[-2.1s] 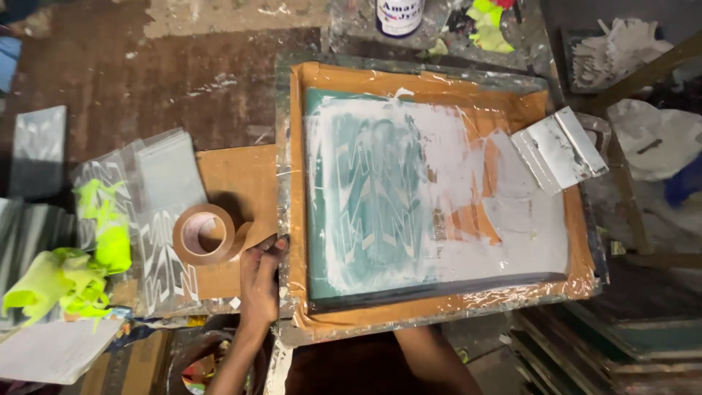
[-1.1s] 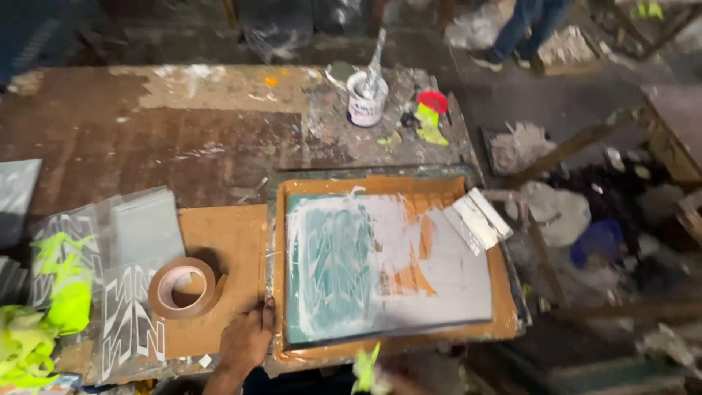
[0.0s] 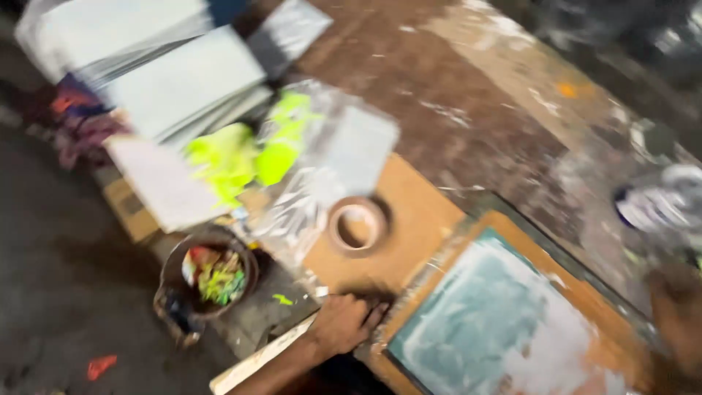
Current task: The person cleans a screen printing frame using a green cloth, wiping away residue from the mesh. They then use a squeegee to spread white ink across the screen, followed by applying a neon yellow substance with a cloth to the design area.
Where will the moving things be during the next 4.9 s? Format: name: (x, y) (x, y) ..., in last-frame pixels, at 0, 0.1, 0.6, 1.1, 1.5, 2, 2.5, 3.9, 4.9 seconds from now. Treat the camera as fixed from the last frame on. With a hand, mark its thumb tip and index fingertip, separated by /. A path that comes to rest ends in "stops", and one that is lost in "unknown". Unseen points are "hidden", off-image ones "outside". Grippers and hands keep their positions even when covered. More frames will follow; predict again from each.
screen printing frame: (516, 335) (516, 335) (516, 335) (516, 335) (516, 335) (516, 335) (516, 335) (539, 354) (536, 349)
large neon green cloth: (241, 154) (241, 154) (244, 165) (205, 170) (311, 269) outside outside (489, 335) (494, 309)
small stained green rag: hidden (660, 269) outside stops
left hand: (382, 309)/(373, 310) (346, 307)/(350, 304) (244, 199)/(214, 167) (157, 171)/(176, 165) (282, 298)/(291, 280) outside/(390, 373) (369, 362)/(400, 383) (429, 292)/(436, 292) (432, 281)/(448, 282)
right hand: (656, 292)/(655, 304) (618, 286)/(616, 284) (469, 294)/(469, 277) (357, 259)/(354, 237) (320, 285)/(319, 267) outside outside (495, 344)/(507, 318) (517, 321)/(522, 292)

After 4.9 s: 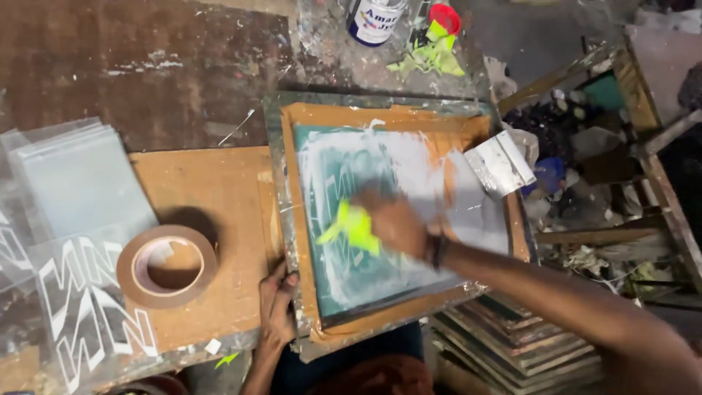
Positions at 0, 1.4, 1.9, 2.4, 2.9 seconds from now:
large neon green cloth: (353, 226) (369, 223) (399, 272) (397, 275) (350, 249)
right hand: (372, 219)/(356, 198) (386, 239)/(365, 214) (406, 275)/(377, 259) (398, 270)/(374, 256) (356, 253)/(325, 235)

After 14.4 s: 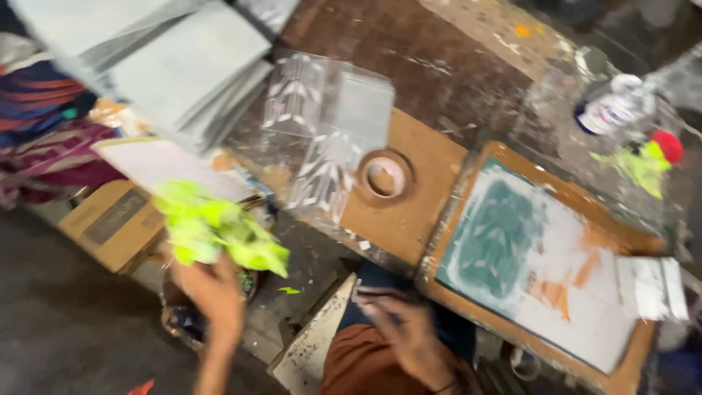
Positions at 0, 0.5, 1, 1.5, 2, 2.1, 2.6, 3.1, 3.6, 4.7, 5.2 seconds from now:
screen printing frame: (537, 263) (537, 263) (537, 263) (527, 240) (539, 252) (540, 251) (547, 250) (550, 264) (552, 262) (548, 249) (547, 241)
metal squeegee: (652, 289) (652, 289) (625, 272) (632, 287) (655, 250) (652, 245) (619, 259) (635, 246) (633, 275) (613, 219) (621, 259)
right hand: (375, 307)/(367, 298) (685, 291)/outside (632, 285)/(649, 277) (629, 302)/(638, 308) (626, 253)/(640, 265) (632, 251)/(640, 258) (614, 272)/(626, 273) (625, 258)/(633, 250) (613, 282)/(622, 284) (621, 247)/(606, 225) (614, 272)/(619, 259)

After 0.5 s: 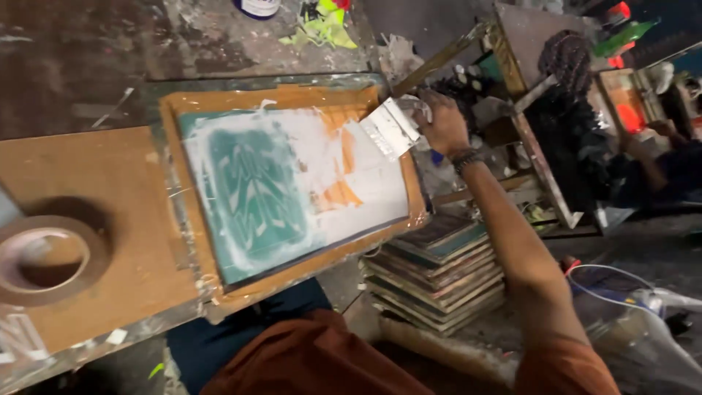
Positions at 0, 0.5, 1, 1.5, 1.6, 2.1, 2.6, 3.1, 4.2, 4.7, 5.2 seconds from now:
screen printing frame: (294, 189) (294, 189) (289, 174) (306, 177) (306, 176) (308, 173) (320, 182) (320, 180) (308, 170) (302, 164) (298, 179)
metal squeegee: (391, 128) (375, 129) (384, 140) (378, 94) (374, 92) (366, 120) (366, 102) (380, 127) (334, 95) (365, 122) (382, 144)
right hand: (411, 113)/(420, 92) (386, 132)/(391, 116) (392, 150)/(400, 148) (368, 108)/(381, 109) (369, 104)/(378, 104) (372, 130)/(378, 123) (369, 114)/(369, 103) (376, 140)/(382, 135) (359, 110)/(337, 102) (370, 133)/(366, 119) (389, 157)/(393, 141)

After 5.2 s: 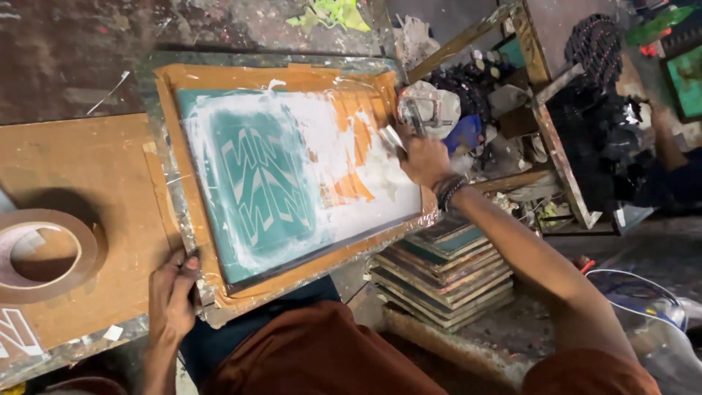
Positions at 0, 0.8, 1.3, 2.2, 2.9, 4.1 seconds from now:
metal squeegee: (394, 140) (388, 159) (395, 216) (374, 191) (369, 173) (403, 165)
left hand: (194, 258)/(205, 264) (195, 260)/(209, 257) (196, 260)/(206, 267) (197, 262)/(209, 253) (189, 267)/(195, 278) (178, 269)/(193, 261)
right hand: (401, 154)/(407, 137) (396, 170)/(402, 163) (418, 223)/(394, 206) (395, 199)/(383, 184) (392, 181)/(375, 166) (408, 176)/(412, 147)

